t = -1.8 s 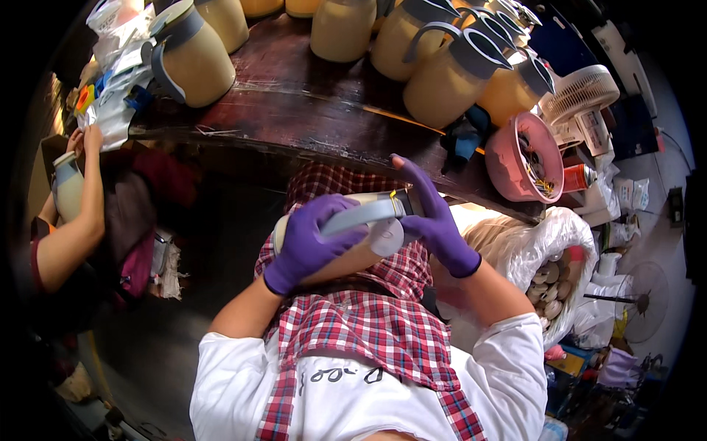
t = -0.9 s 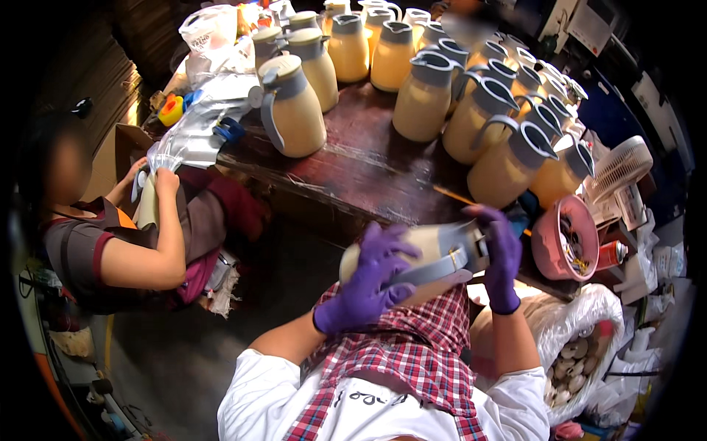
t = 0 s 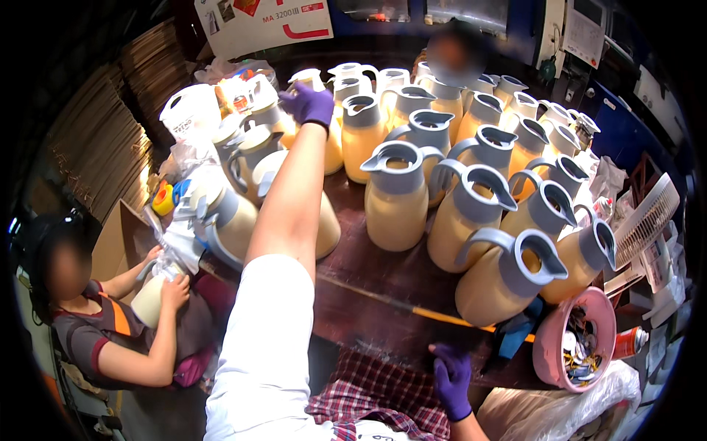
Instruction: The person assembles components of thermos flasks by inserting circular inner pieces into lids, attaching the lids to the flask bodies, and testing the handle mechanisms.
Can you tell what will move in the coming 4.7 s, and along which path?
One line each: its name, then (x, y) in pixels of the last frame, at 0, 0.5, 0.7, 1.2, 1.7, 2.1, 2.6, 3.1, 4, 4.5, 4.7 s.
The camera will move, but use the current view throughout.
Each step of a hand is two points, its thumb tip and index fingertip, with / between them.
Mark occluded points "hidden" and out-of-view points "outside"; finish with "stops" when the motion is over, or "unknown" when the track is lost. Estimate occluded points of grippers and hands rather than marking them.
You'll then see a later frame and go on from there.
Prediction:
cream thermos flask with grey handle: (309, 112) (303, 100) (274, 52) (380, 325) (362, 363) (362, 363) (362, 363) (362, 363) (376, 367) (375, 353) (380, 365)
dark round tag with gold string: hidden hidden hidden hidden (503, 376) (433, 381) (462, 331) (367, 362) (343, 372) (338, 375) (450, 392)
left hand: (311, 97)/(282, 89) (298, 93)/(286, 85) (235, 97)/(224, 81) (321, 306)/(336, 289) outside/(411, 377) (386, 382)/(398, 376) (381, 365)/(395, 361) (339, 365)/(341, 342) (306, 357)/(317, 340) (351, 389)/(363, 366) (340, 401)/(357, 385)
right hand: (435, 364)/(430, 352) (429, 363)/(425, 350) (451, 378)/(447, 365) (566, 329)/(565, 323) (524, 370)/(515, 356) (447, 376)/(442, 367) (479, 311)/(471, 304) (371, 361)/(368, 353) (362, 370)/(354, 349) (356, 385)/(351, 377) (468, 396)/(464, 384)

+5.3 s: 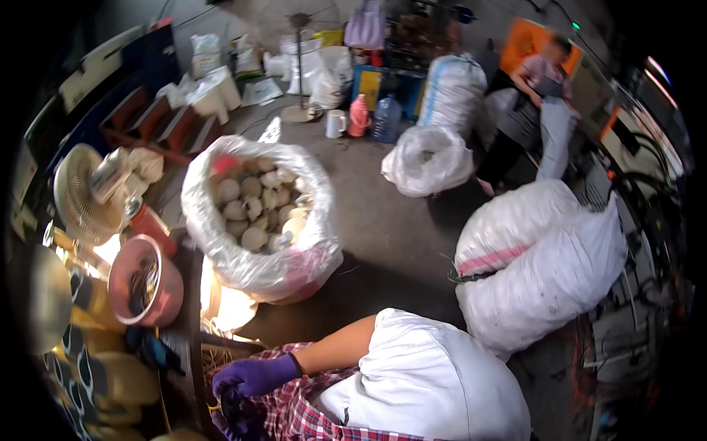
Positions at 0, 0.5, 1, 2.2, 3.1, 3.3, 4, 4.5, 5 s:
cream thermos flask with grey handle: outside outside outside outside outside outside outside outside (228, 427)
round cream flask lid: hidden hidden hidden hidden hidden hidden hidden (280, 135) (181, 359)
left hand: (210, 402)/(197, 384) (199, 408)/(190, 394) outside (237, 440)/(232, 426) outside outside outside outside outside
right hand: (232, 397)/(221, 397) (227, 402)/(218, 398) (215, 428)/(213, 431) (218, 429)/(218, 432) outside outside (222, 198)/(225, 175) (303, 134)/(306, 124) (196, 323)/(180, 311)

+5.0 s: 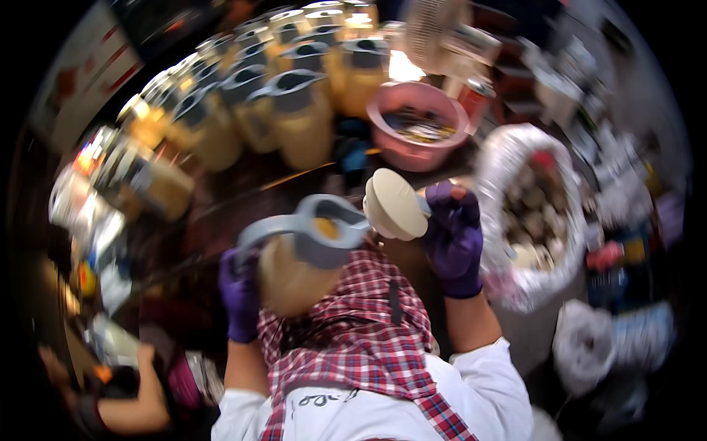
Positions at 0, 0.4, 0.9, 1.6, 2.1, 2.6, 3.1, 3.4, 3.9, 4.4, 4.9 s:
cream thermos flask with grey handle: (306, 259) (301, 291) (302, 274) (300, 269) (297, 264) (303, 292) (282, 300) (279, 292) (178, 186) (137, 207) (137, 207)
cream thermos flask with grey handle: (208, 130) (208, 130) (208, 130) (208, 130) (208, 130) (208, 130) (208, 130) (208, 130) (208, 130) (208, 130) (189, 153)
round cream flask lid: (394, 205) (305, 257) (353, 244) (369, 249) (354, 238) (342, 259) (324, 253) (314, 250) (144, 146) (107, 194) (107, 194)
dark round tag with gold string: hidden hidden hidden (345, 279) (333, 278) (312, 277) (273, 266) hidden hidden hidden hidden
left hand: (247, 256)/(251, 253) (253, 283)/(263, 276) (302, 291)/(284, 269) (326, 307)/(302, 286) (305, 288)/(287, 272) (279, 281)/(275, 271) (254, 271)/(270, 275) (282, 297)/(271, 282) (166, 231)/(166, 223) (154, 231)/(130, 240) (162, 152)/(159, 146)
right hand: (445, 213)/(455, 193) (377, 255)/(350, 239) (365, 224)/(351, 204) (361, 243)/(357, 214) (357, 225)/(346, 204) (349, 233)/(333, 208) (338, 294)/(302, 283) (340, 224)/(316, 220) (300, 212)/(288, 206) (326, 260)/(316, 256) (469, 204)/(461, 194)

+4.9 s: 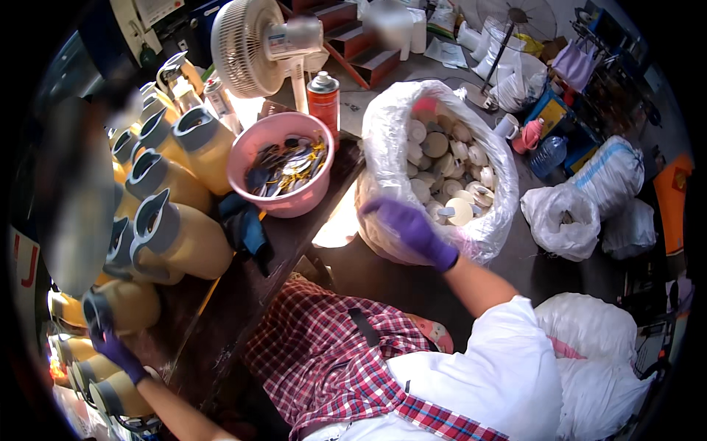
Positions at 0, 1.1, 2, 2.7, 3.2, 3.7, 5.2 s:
cream thermos flask with grey handle: (124, 306) (164, 362) (164, 362) (164, 362) (195, 375) (359, 310) (361, 282)
white round tag with gold string: hidden (256, 141) (200, 328) (174, 392) (153, 392) hidden hidden
left hand: (104, 320)/(98, 316) (231, 407)/(234, 393) (210, 387)/(203, 380) (177, 398)/(165, 399) (157, 390)/(150, 384) (331, 295)/(329, 278) (331, 291)/(321, 261)
right hand: (380, 214)/(367, 208) (253, 136)/(251, 139) (202, 328)/(198, 322) (142, 365)/(124, 371) (211, 406)/(205, 387) (373, 284)/(371, 279) (420, 219)/(423, 206)

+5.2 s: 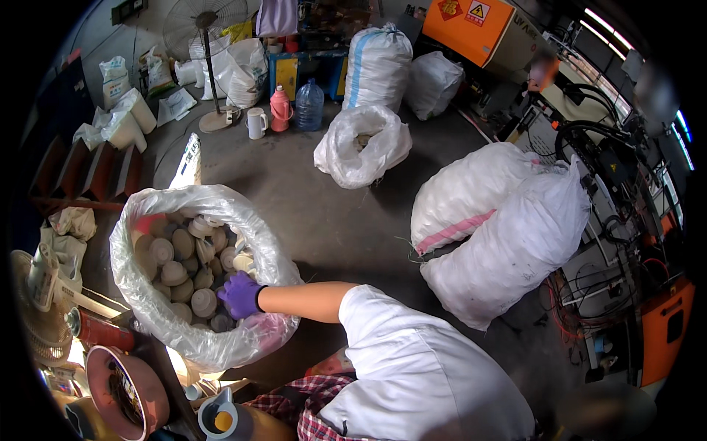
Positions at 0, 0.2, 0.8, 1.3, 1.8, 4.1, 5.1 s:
cream thermos flask with grey handle: (243, 422) (250, 427) (245, 432) outside outside hidden hidden
round cream flask lid: hidden hidden (187, 326) outside (222, 434) hidden hidden
left hand: outside outside outside outside/(218, 440) outside unknown
right hand: (232, 311)/(225, 296) (240, 311)/(230, 291) (191, 351)/(171, 325) outside (219, 412)/(198, 401) outside (184, 249)/(176, 235)

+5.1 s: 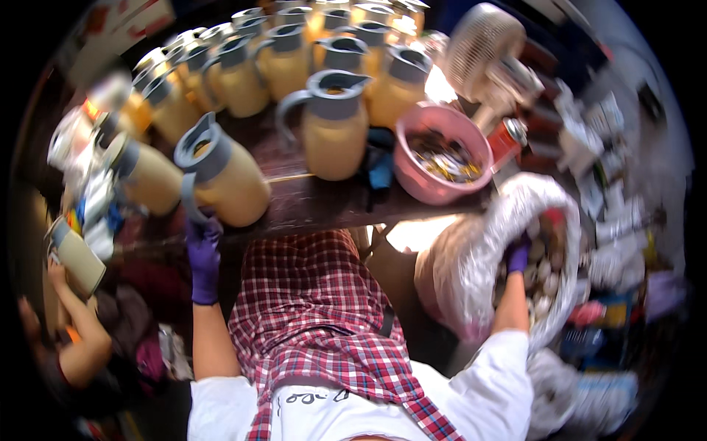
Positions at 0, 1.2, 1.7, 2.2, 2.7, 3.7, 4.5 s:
cream thermos flask with grey handle: (224, 176) (303, 301) (291, 309) (303, 299) (272, 313) (311, 281) (231, 169)
round cream flask lid: hidden (358, 267) (343, 294) (364, 274) (353, 260) (335, 238) (212, 128)
left hand: (220, 216)/(207, 194) (291, 289)/(294, 272) (301, 279)/(305, 263) (306, 294)/(297, 266) (293, 272)/(294, 264) (321, 336)/(320, 308) (232, 240)/(214, 228)
right hand: (518, 238)/(528, 230) (369, 247)/(341, 237) (348, 297)/(329, 259) (349, 260)/(350, 227) (304, 319)/(283, 303) (339, 220)/(327, 213) (454, 122)/(447, 120)

